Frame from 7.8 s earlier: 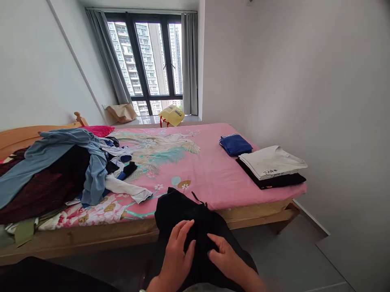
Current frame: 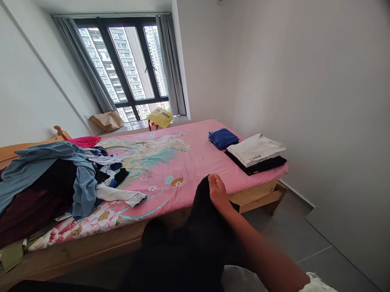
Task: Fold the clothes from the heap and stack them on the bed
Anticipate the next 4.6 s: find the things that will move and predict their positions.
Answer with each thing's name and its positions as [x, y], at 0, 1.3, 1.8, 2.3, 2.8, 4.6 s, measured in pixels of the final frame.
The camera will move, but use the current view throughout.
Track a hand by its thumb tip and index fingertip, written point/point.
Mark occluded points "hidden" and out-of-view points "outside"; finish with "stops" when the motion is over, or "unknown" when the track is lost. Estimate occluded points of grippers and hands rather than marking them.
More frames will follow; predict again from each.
black shorts with blue logos: [192, 239] hidden [178, 238] [190, 234] [193, 208] [199, 222]
right hand: [210, 177]/[211, 186] [202, 210]/[202, 211] [206, 206]/[202, 199] [234, 183]/[233, 184] [188, 228]/[185, 206] [222, 191]/[217, 191]

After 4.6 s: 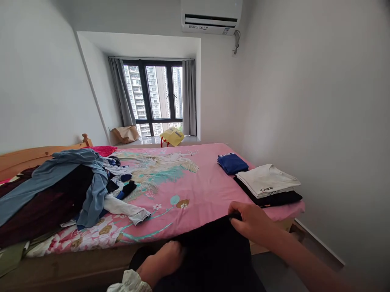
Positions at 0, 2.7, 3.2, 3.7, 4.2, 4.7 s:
black shorts with blue logos: [210, 251] [198, 195] [204, 210] [207, 252] [187, 156] [191, 195]
left hand: [195, 250]/[191, 261] [150, 161]/[152, 151] [158, 185]/[159, 182] [163, 208]/[163, 206] [167, 169]/[169, 166] [166, 224]/[164, 215]
right hand: [237, 220]/[232, 219] [250, 152]/[248, 151] unknown

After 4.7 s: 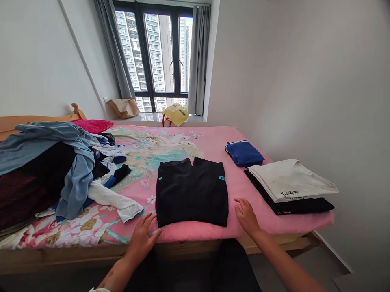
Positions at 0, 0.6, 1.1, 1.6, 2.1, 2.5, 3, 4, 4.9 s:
black shorts with blue logos: [192, 193] [194, 196] [192, 197] [189, 195] [190, 189] [188, 191] [185, 201] [184, 207] [164, 203]
left hand: [159, 229]/[157, 216] [161, 185]/[155, 187] [156, 177]/[157, 183] [154, 181]/[154, 183] [169, 217]/[167, 205] [161, 216]/[155, 213] [147, 232]/[146, 225] [183, 259]/[187, 233] [182, 263]/[180, 245]
right hand: [237, 208]/[233, 201] [233, 205]/[233, 200] [233, 203]/[232, 198] [234, 203]/[234, 198] [236, 204]/[234, 199] [226, 226]/[226, 223] [216, 228]/[219, 236] [212, 238]/[214, 233] [152, 238]/[151, 236]

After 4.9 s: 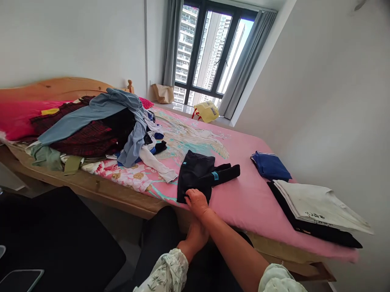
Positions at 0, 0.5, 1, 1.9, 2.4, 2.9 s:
black shorts with blue logos: [200, 177] [201, 176] [204, 176] [292, 246] [261, 209] [265, 247]
left hand: [210, 222]/[209, 210] [179, 199]/[178, 198] unknown
right hand: [187, 198]/[186, 196] [187, 199]/[184, 193] [186, 203]/[185, 191] [332, 206]/[305, 195] [333, 197]/[315, 206] [289, 219]/[283, 220]

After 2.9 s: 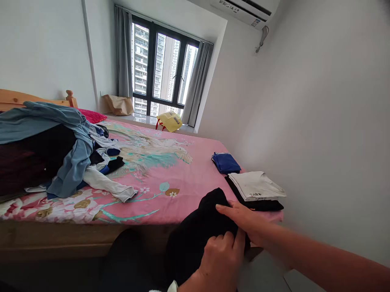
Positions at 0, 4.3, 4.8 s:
black shorts with blue logos: [201, 235] [244, 254] [240, 253]
left hand: [229, 245]/[240, 227] [170, 262]/[176, 273] [166, 249]/[170, 256]

